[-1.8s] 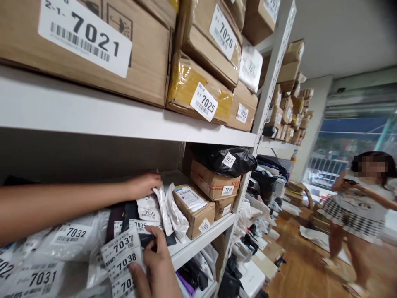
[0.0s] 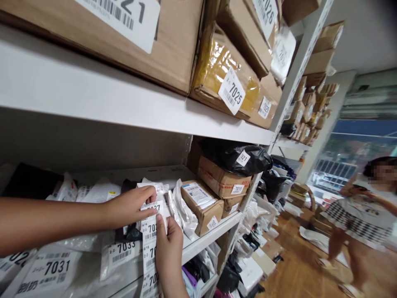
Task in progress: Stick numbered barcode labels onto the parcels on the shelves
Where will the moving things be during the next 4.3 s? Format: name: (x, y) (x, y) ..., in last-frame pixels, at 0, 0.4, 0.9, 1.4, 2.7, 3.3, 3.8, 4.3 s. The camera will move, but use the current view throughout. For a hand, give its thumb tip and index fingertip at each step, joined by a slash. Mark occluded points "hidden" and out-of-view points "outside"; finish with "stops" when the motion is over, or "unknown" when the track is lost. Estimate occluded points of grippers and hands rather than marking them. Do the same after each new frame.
strip of numbered barcode labels: (151, 248) (158, 244) (171, 264) (186, 288) (170, 236) (157, 236) (158, 233) hidden
barcode label 7037: (151, 209) (152, 211) (153, 214) (169, 204) stops
barcode label 7038: (150, 229) (155, 224) hidden hidden (167, 206) (156, 209) (157, 198) (163, 187)
barcode label 7039: (150, 252) (159, 246) hidden hidden (167, 225) (155, 229) (158, 216) hidden
barcode label 7024: hidden hidden hidden hidden (169, 244) (156, 251) (158, 237) hidden
white plastic mailer with printed waybill: (152, 197) (152, 198) (155, 208) (146, 208) stops
white plastic mailer with yellow mark: hidden hidden (174, 211) (176, 212) hidden (166, 197) (169, 202) (167, 206)
small crumpled white mailer: (183, 211) (183, 211) (183, 211) (190, 211) (188, 204) stops
left hand: (157, 209)/(151, 205) (155, 204)/(152, 208) (155, 205)/(151, 210) (178, 201)/(169, 210) (169, 192)/(168, 198) (163, 203)/(154, 204) (166, 194)/(154, 197) (169, 182)/(159, 187)
right hand: (162, 213)/(162, 231) (164, 221)/(165, 239) unknown

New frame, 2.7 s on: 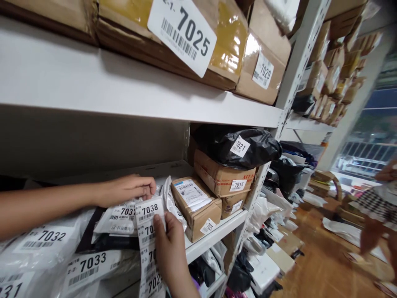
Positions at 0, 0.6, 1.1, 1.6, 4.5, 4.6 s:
strip of numbered barcode labels: (151, 247) (137, 245) (138, 242) hidden (162, 247) (164, 250)
barcode label 7038: (149, 210) (138, 214) (139, 202) (148, 188) hidden hidden
barcode label 7039: (148, 233) (135, 238) (138, 223) hidden (160, 218) (160, 219)
barcode label 7024: (149, 257) (135, 264) (137, 247) hidden (164, 237) (165, 235)
white plastic mailer with yellow mark: hidden (152, 199) (155, 204) (153, 209) (145, 197) (145, 197)
small crumpled white mailer: (173, 207) (173, 207) (173, 207) (173, 207) (169, 198) (168, 199)
left hand: (151, 194)/(151, 201) (144, 207)/(136, 208) (149, 196)/(138, 200) (154, 182)/(144, 188) (168, 210)/(159, 214) (165, 208)/(161, 214)
right hand: (156, 213)/(150, 224) (151, 224)/(144, 233) (154, 231)/(144, 236) unknown

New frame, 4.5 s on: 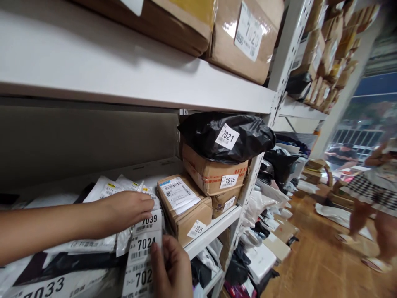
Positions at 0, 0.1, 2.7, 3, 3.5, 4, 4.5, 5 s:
strip of numbered barcode labels: (143, 258) (146, 261) outside outside outside outside outside outside
barcode label 7039: (148, 221) (148, 222) hidden (153, 213) stops
barcode label 7024: (145, 246) (147, 243) outside outside outside outside outside outside
barcode label 7025: (140, 278) (145, 274) outside outside outside outside outside outside
left hand: (151, 214)/(142, 219) (149, 211)/(145, 218) outside outside outside outside outside outside
right hand: (156, 240)/(149, 247) (160, 241)/(155, 259) outside outside outside outside outside outside

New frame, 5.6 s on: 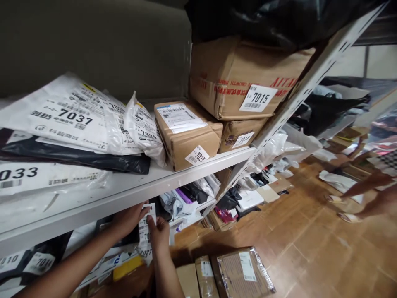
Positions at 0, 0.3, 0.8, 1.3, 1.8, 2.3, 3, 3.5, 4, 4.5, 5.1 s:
strip of numbered barcode labels: (146, 233) (147, 242) (177, 256) (170, 231) (165, 246) (183, 253) (191, 229) (187, 224) (196, 245) (197, 222) (195, 223)
barcode label 7025: (145, 223) (148, 226) (183, 227) (170, 224) (168, 215) stops
pale blue plastic mailer: (173, 204) (173, 204) (174, 210) (174, 214) (177, 217) (177, 223) stops
left hand: (148, 207)/(148, 203) (147, 205)/(148, 203) (168, 213)/(167, 221) (172, 210)/(168, 211) (165, 207)/(166, 209) (182, 207)/(183, 203) (190, 195)/(186, 198) (187, 195)/(183, 195) (186, 198)/(181, 195) (185, 200)/(186, 196) (185, 188)/(195, 184)
right hand: (151, 213)/(151, 225) (154, 228)/(156, 245) (183, 231)/(183, 226) (176, 210)/(176, 218) (170, 226)/(170, 227) (187, 245)/(186, 236) (192, 195)/(191, 201) (188, 201)/(188, 207) (196, 229)/(193, 238) (201, 207)/(197, 209) (198, 201)/(197, 202)

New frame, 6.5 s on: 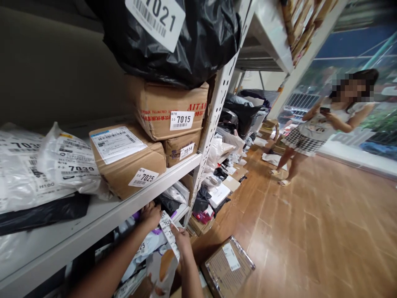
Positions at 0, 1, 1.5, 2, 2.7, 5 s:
strip of numbered barcode labels: (169, 236) (169, 229) (173, 226) (172, 232) (171, 230) (173, 215)
left hand: (161, 210)/(158, 208) (155, 199)/(155, 199) (155, 207)/(157, 210) (166, 207)/(163, 210) (165, 208)/(162, 208) unknown
right hand: (170, 223)/(176, 235) (171, 208)/(174, 212) (168, 211)/(171, 210) (171, 210)/(175, 218) (171, 210)/(172, 218) (168, 206)/(169, 205)

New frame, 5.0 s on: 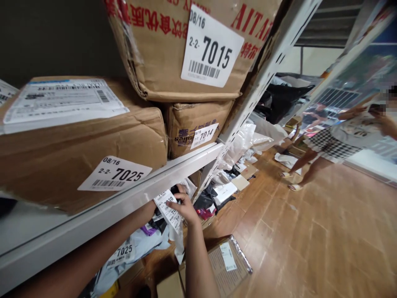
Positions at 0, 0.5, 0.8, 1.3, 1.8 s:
strip of numbered barcode labels: (171, 215) (173, 212) (169, 218) (173, 222) (171, 226)
right hand: (166, 203)/(168, 201) (170, 204)/(171, 206) (169, 207)/(168, 208) (170, 200)/(173, 206) (170, 201)/(173, 212)

